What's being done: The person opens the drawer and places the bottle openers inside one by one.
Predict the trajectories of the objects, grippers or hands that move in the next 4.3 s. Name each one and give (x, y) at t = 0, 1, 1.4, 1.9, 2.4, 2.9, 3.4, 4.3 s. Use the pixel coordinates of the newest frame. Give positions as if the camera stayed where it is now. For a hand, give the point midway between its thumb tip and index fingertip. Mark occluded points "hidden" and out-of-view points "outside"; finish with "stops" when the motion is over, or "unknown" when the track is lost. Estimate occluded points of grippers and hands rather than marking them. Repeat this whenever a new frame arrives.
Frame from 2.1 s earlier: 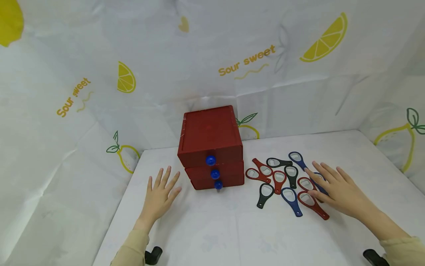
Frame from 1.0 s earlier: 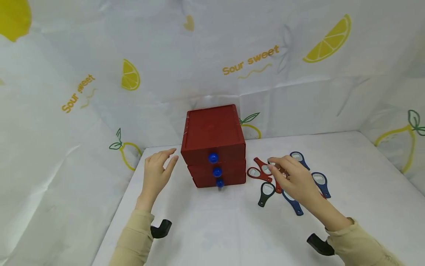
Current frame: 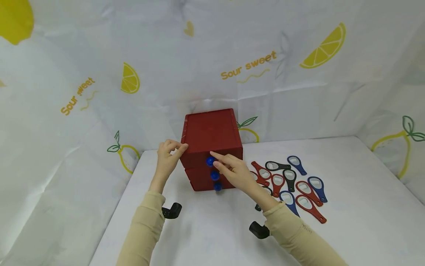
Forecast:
red drawer with blue knob: (211, 157) (211, 158) (211, 160) (212, 168) (212, 175) (212, 176) (212, 178) (212, 180)
right hand: (218, 160) (213, 162) (214, 165) (213, 177) (215, 188) (215, 192) (216, 196) (216, 199)

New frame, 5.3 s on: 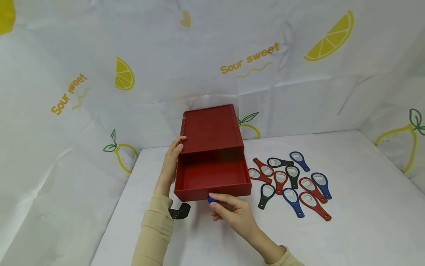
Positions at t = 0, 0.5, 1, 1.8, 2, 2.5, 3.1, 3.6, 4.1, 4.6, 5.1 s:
red bottle opener: (314, 205) (314, 205) (314, 205) (314, 205) (314, 205) (314, 205) (314, 205) (314, 205) (314, 204) (316, 204) (312, 191)
right hand: (216, 203) (216, 203) (217, 203) (217, 204) (216, 204) (230, 207) (301, 193) (324, 207) (328, 215) (330, 213) (325, 202)

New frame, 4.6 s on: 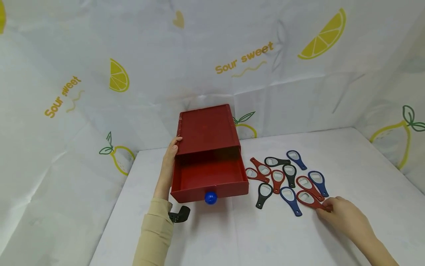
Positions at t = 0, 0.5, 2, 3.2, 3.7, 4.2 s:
red bottle opener: (313, 202) (308, 189) (242, 160) (206, 178) (204, 178) (203, 181)
right hand: (327, 211) (322, 200) (259, 167) (217, 175) (214, 176) (213, 173)

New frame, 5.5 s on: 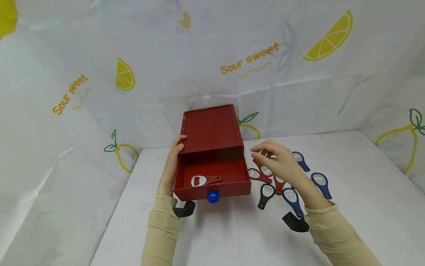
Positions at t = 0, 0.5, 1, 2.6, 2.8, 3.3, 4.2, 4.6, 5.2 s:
blue bottle opener: (293, 201) (293, 201) (293, 201) (296, 189) (295, 185) (290, 169) (242, 154) (219, 162) (216, 173)
right hand: (258, 155) (278, 173) (293, 191) (309, 198) (307, 193) (304, 177) (256, 160) (232, 167) (228, 174)

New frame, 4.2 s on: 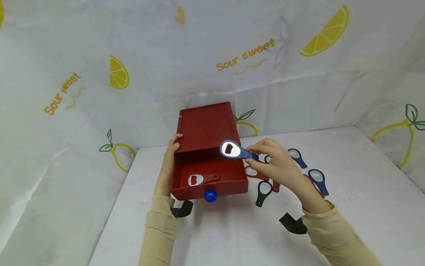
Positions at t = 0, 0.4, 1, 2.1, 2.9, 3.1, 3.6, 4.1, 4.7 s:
blue bottle opener: (239, 152) (215, 161) (215, 172) (207, 180) stops
right hand: (253, 158) (229, 165) (225, 173) (223, 166) (288, 156) (301, 163) (323, 180) (326, 189) (322, 194)

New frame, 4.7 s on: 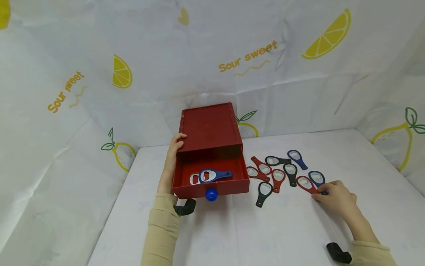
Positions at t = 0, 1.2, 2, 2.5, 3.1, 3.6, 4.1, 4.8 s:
red bottle opener: (310, 187) (309, 172) (261, 154) (226, 161) (221, 172) stops
right hand: (322, 195) (321, 179) (276, 161) (240, 165) (233, 170) (235, 164) (255, 157) (288, 170)

